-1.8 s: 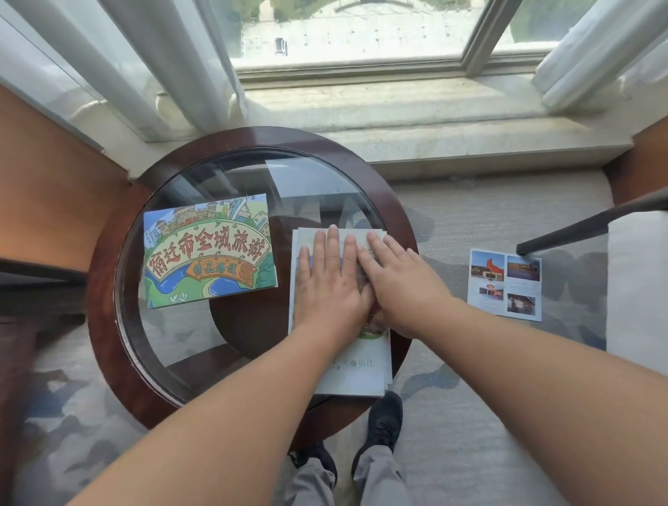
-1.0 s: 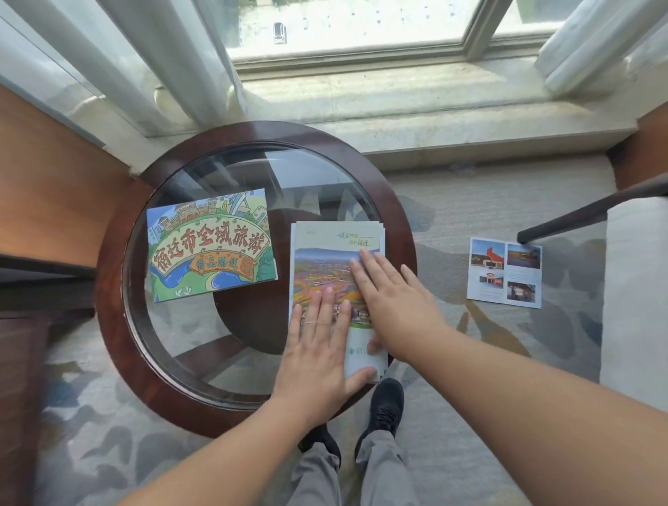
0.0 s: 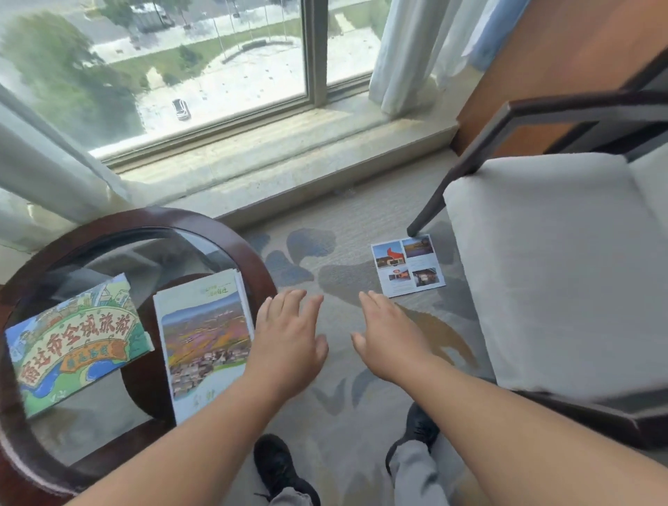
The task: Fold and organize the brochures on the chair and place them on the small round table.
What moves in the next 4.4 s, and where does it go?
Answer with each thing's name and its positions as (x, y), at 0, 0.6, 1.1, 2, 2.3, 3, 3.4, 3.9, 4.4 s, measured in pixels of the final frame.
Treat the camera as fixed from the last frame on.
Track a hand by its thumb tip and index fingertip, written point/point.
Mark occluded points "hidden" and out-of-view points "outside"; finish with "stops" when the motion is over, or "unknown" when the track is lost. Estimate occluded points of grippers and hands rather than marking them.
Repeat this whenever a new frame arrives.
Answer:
folding brochure with horse statue cover: (407, 265) (407, 265) (407, 265) (407, 265) (407, 270) (428, 212) (413, 204) (268, 237) (193, 296)
left hand: (320, 332)/(319, 293) (424, 294)/(418, 276) (397, 300)/(394, 289) (388, 284)/(374, 277) (387, 272)/(391, 268) (388, 231)/(389, 218) (420, 237)/(421, 205) (241, 283)/(246, 224) (78, 294)/(92, 281)
right hand: (350, 327)/(361, 285) (447, 295)/(446, 279) (410, 298)/(413, 288) (408, 294)/(410, 289) (408, 289)/(412, 284) (491, 209)/(495, 209) (440, 191)/(432, 194) (262, 248)/(282, 206) (181, 265)/(159, 278)

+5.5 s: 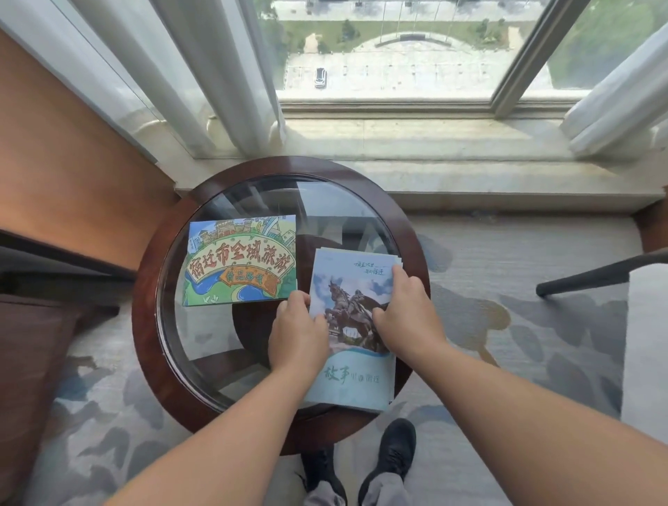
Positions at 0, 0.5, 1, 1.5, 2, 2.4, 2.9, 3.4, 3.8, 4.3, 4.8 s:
colorful green cartoon map brochure: (241, 260) (241, 260) (241, 260) (241, 260) (241, 260) (249, 259) (233, 262) (346, 329) (351, 333) stops
folding brochure with horse statue cover: (353, 327) (354, 325) (350, 325) (352, 324) (352, 328) (352, 326) (352, 325) (358, 258) stops
left hand: (314, 310)/(312, 304) (342, 301)/(332, 270) (379, 349)/(352, 299) (361, 355)/(343, 309) (305, 309)/(293, 296) (276, 257)/(258, 210) (251, 227)/(225, 213) (323, 295)/(302, 302) (340, 298)/(313, 310) (343, 302)/(311, 307) (346, 312)/(334, 308)
right hand: (378, 305)/(389, 270) (372, 317)/(373, 253) (376, 313)/(375, 252) (373, 314)/(403, 258) (359, 336)/(394, 319) (356, 330)/(400, 315) (355, 330)/(400, 313) (382, 292)/(390, 314) (375, 310)/(399, 309) (375, 312)/(395, 309) (379, 316)/(393, 313)

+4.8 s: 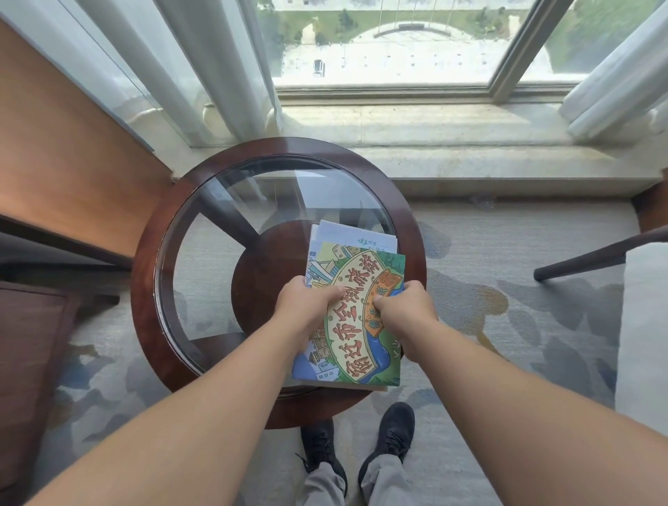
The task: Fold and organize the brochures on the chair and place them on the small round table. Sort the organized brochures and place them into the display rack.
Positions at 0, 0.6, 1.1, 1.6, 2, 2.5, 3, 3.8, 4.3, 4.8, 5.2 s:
colorful green cartoon map brochure: (352, 313) (186, 309) hidden hidden hidden hidden hidden outside outside hidden hidden
folding brochure with horse statue cover: (357, 237) (52, 150) hidden hidden hidden hidden hidden hidden hidden hidden hidden
left hand: (343, 289)/(331, 286) (128, 290)/(132, 276) unknown
right hand: (376, 293)/(390, 291) (183, 232)/(200, 236) unknown

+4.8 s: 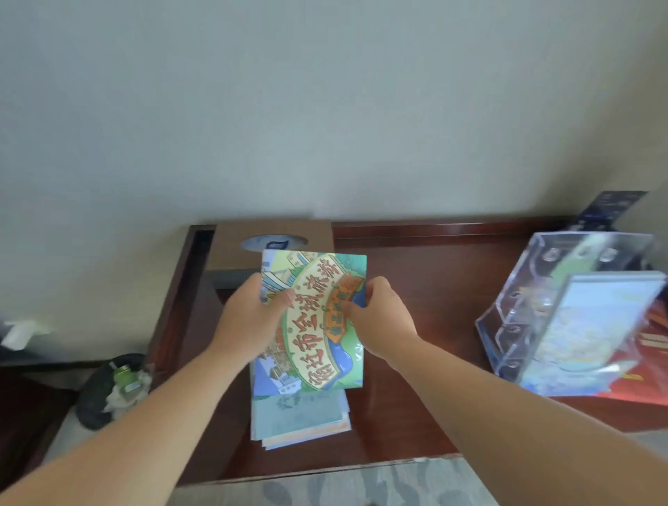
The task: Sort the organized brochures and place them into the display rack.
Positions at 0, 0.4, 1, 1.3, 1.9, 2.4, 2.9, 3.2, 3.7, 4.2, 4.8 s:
colorful green cartoon map brochure: (311, 320) (411, 318) (640, 289) (611, 297) (578, 330) (575, 343) (577, 344) (571, 344) (574, 349) stops
folding brochure with horse statue cover: (299, 409) (299, 409) (299, 409) (299, 409) (299, 409) (299, 409) (299, 409) (299, 409) (299, 409) (299, 409) (294, 361)
left hand: (290, 289)/(288, 289) (404, 283)/(400, 282) (633, 272)/(643, 284) (602, 280)/(593, 290) (559, 303)/(550, 307) (551, 315)/(548, 321) (556, 317)/(546, 310) (558, 319)/(558, 316) (493, 317)/(482, 313) (270, 365)/(264, 364) (271, 365)/(250, 369)
right hand: (345, 298)/(361, 294) (467, 302)/(480, 297) outside outside (651, 321)/(652, 329) (644, 336)/(638, 340) (638, 341)/(632, 340) (633, 343)/(627, 343) (606, 308)/(600, 299) (366, 361)/(359, 354) (322, 371)/(326, 369)

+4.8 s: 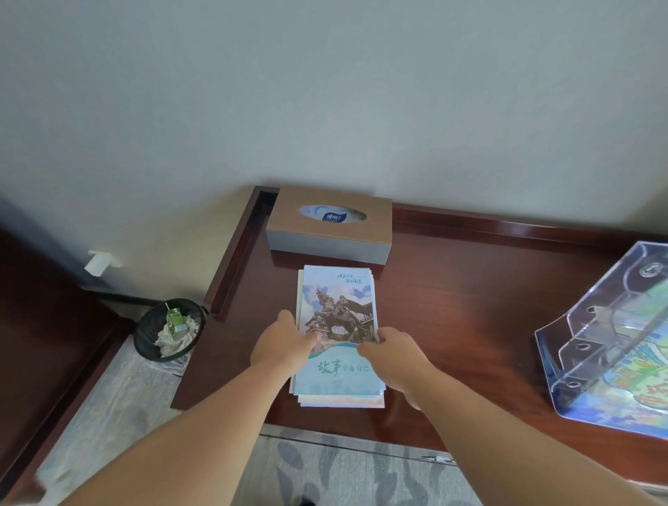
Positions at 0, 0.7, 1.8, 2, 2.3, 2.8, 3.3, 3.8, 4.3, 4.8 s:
folding brochure with horse statue cover: (338, 329) (352, 337) (472, 306) (472, 307) (562, 218) outside outside outside outside outside
left hand: (315, 329)/(294, 328) (328, 323)/(316, 322) (438, 300)/(441, 297) (437, 297)/(437, 302) (513, 209)/(526, 207) outside outside outside (654, 266)/(645, 266) (655, 258)/(656, 262)
right hand: (365, 344)/(367, 344) (380, 347)/(379, 353) (512, 317)/(509, 311) (516, 315)/(509, 316) (625, 229)/(638, 233) outside outside outside outside outside

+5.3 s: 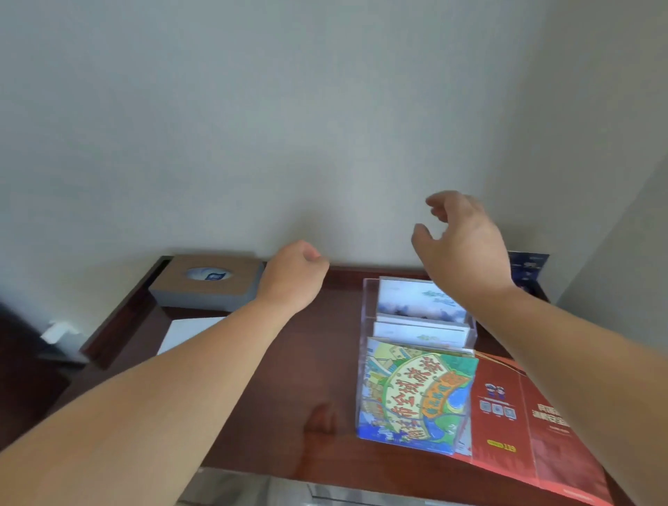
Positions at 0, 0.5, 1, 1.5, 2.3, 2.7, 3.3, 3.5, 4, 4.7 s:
thick white booklet with pastel illustration: (188, 334) (188, 334) (181, 367) (185, 368) (200, 338) (208, 331) (250, 261) (309, 210) (435, 214) (426, 251)
left hand: (315, 261)/(322, 262) (153, 346)/(155, 349) (162, 362)/(162, 365) (165, 361)/(161, 356) (186, 324)/(185, 319) (187, 334)/(197, 311) (226, 261)/(231, 245) (276, 215)/(285, 193) (401, 216)/(407, 195) (396, 252)/(399, 236)
right hand: (418, 223)/(427, 200) (209, 344)/(221, 341) (192, 364)/(196, 367) (197, 364)/(202, 368) (237, 333)/(231, 331) (244, 325)/(240, 327) (283, 259)/(289, 265) (347, 206)/(356, 212) (478, 211)/(478, 216) (467, 232)/(464, 226)

